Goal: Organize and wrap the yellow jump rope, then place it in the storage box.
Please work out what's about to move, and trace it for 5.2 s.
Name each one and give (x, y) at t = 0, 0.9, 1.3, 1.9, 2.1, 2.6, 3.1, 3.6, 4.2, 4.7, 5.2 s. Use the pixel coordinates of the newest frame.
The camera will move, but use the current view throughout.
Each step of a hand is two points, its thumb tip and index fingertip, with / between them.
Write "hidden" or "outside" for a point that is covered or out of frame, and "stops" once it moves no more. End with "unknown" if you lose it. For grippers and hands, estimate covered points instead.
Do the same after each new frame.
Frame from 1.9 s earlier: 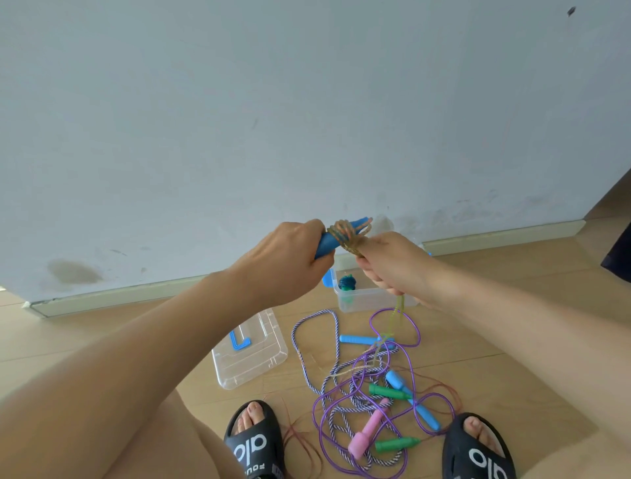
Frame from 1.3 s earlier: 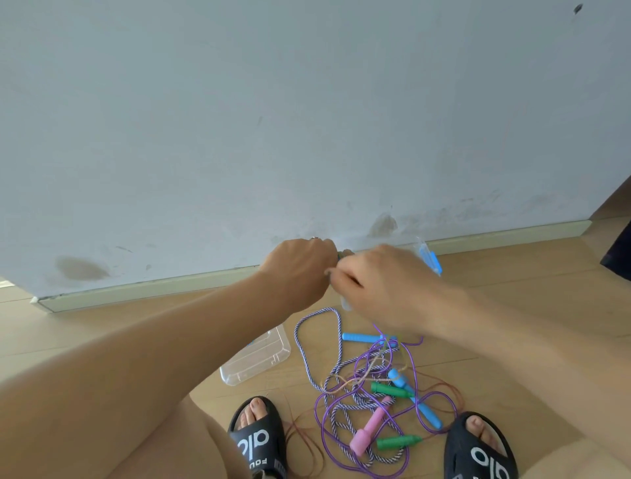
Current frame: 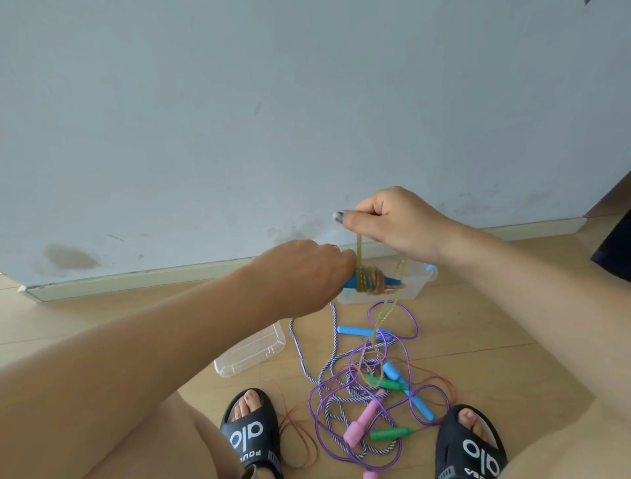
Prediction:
yellow jump rope with blue handles: (368, 281) (325, 245) (362, 269) (338, 219) (330, 223) (358, 278) (343, 234) (319, 249) (349, 252) (324, 255) (363, 263)
left hand: (337, 271)/(331, 265) (299, 252)/(290, 253) (340, 269)/(330, 263) (336, 244)/(321, 233) (324, 247)/(313, 244) (333, 276)/(319, 280) (338, 254)/(321, 260) (305, 258)/(293, 262) (339, 270)/(327, 273) (305, 266)/(295, 268) (347, 276)/(345, 279)
right hand: (336, 216)/(389, 220) (313, 260)/(351, 286) (317, 216)/(372, 218) (348, 244)/(365, 260) (342, 240)/(371, 271) (321, 201)/(373, 215) (343, 243)/(366, 258) (321, 219)/(368, 242) (353, 243)/(368, 253) (331, 233)/(383, 253) (345, 224)/(388, 239)

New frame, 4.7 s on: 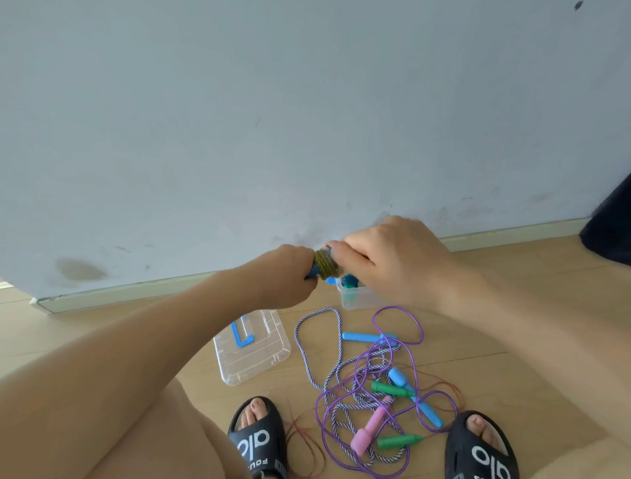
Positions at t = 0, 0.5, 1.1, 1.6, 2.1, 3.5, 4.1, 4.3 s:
yellow jump rope with blue handles: (324, 263) (363, 269) (334, 235) (354, 280) (358, 263) (337, 255) (353, 263) (358, 260)
left hand: (307, 273)/(297, 276) (347, 283)/(346, 286) (327, 257)/(315, 266) (342, 287)/(327, 282) (383, 256)/(376, 270) (345, 218)/(347, 236) (365, 231)/(359, 238) (369, 224)/(360, 235)
right hand: (330, 241)/(381, 260) (345, 232)/(387, 245) (356, 231)/(401, 253) (319, 242)/(369, 243) (333, 231)/(357, 256) (362, 230)/(358, 232) (373, 221)/(378, 217) (373, 224)/(380, 219)

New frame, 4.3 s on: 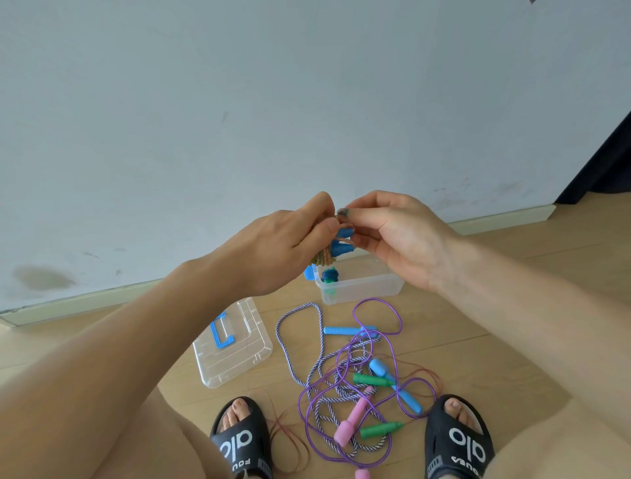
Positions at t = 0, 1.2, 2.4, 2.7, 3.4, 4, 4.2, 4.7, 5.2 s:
yellow jump rope with blue handles: (325, 254) (329, 248) (325, 248) (321, 246) (318, 255) (319, 256) (318, 250) (314, 273) (316, 236)
left hand: (334, 218)/(326, 229) (331, 212)/(324, 231) (329, 208)/(330, 218) (323, 205)/(323, 219) (321, 212)/(321, 227) (328, 213)/(325, 229) (321, 206)/(322, 224) (326, 230)/(338, 247) (310, 212)/(315, 221)
right hand: (340, 218)/(346, 212) (345, 230)/(343, 223) (344, 225)/(336, 213) (341, 220)/(337, 216) (339, 227)/(345, 214) (340, 228)/(341, 214) (342, 224)/(335, 216) (329, 231)/(336, 235) (338, 208)/(344, 205)

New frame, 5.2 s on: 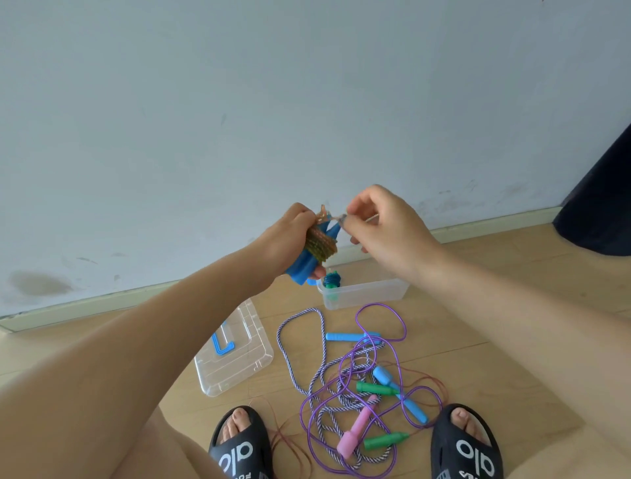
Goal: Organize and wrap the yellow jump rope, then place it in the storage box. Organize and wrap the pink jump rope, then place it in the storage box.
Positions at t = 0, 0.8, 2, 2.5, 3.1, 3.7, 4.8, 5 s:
yellow jump rope with blue handles: (318, 246) (362, 255) (349, 280) stops
pink jump rope with green handles: (380, 414) (380, 414) (378, 433) (373, 395) (357, 358) (335, 319) (326, 294) (311, 282)
left hand: (312, 220)/(318, 229) (320, 268)/(322, 260) (328, 367)/(328, 352) (343, 347)/(344, 351) (336, 232)/(307, 259) (312, 233)/(305, 226) (312, 195)/(289, 201) (307, 198)/(298, 184)
right hand: (342, 216)/(348, 213) (353, 261)/(358, 256) (371, 372)/(367, 356) (331, 305)/(335, 307) (312, 319)/(305, 266) (297, 269)/(295, 248) (339, 304)/(326, 273) (313, 261)/(323, 207)

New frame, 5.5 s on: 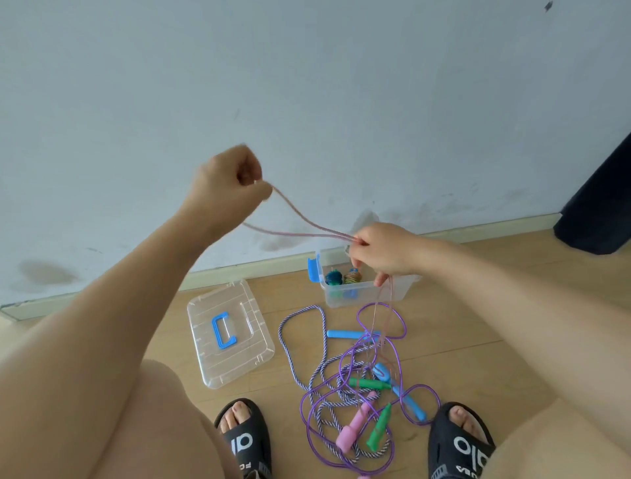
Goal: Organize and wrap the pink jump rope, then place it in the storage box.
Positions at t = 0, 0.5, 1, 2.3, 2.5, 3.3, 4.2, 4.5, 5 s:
pink jump rope with green handles: (350, 240) (333, 222) (321, 235) (311, 229) (308, 231) (312, 229) (312, 237) (309, 247) (323, 251)
left hand: (264, 188)/(263, 179) (315, 229)/(313, 244) (312, 286)/(327, 215) (262, 237)/(240, 241) (238, 210)/(219, 227) (247, 212)/(249, 225) (277, 237)/(264, 254) (204, 252)/(193, 265) (324, 246)/(327, 256)
right hand: (353, 248)/(358, 266) (315, 227)/(308, 221) (318, 249)/(318, 254) (330, 237)/(345, 259) (338, 238)/(355, 258) (341, 239)/(358, 258) (337, 234)/(347, 256) (352, 240)/(366, 259) (321, 225)/(334, 250)

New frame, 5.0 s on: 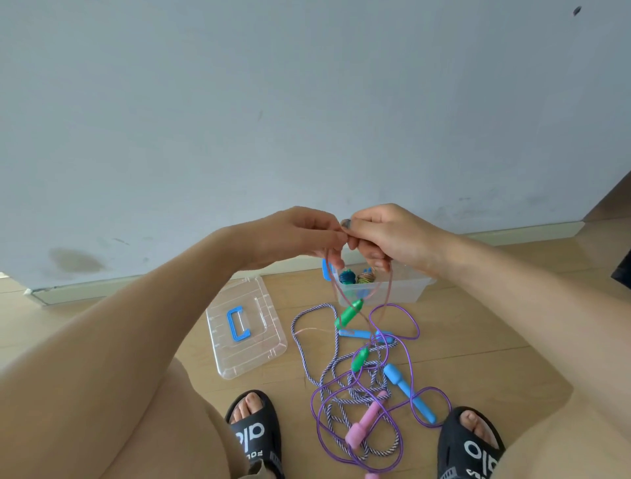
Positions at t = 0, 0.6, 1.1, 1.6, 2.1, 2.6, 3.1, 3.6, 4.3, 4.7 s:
pink jump rope with green handles: (343, 247) (337, 237) (339, 224) (401, 294) (392, 263) (393, 252) (373, 245) (355, 244) (327, 237) (333, 235)
left hand: (344, 242)/(346, 252) (297, 251)/(301, 251) (292, 194)/(279, 206) (319, 254)/(333, 227) (324, 221)/(304, 235) (307, 222)/(307, 222) (380, 226)/(385, 256) (372, 236)/(382, 248) (347, 256)/(325, 257) (345, 259)/(325, 258)
right hand: (342, 222)/(354, 246) (359, 233)/(373, 253) (355, 246)/(369, 267) (342, 250)/(337, 271) (351, 247)/(342, 263) (361, 233)/(350, 243) (364, 216)/(362, 207) (357, 213)/(340, 228) (346, 218)/(352, 246) (354, 217)/(363, 246)

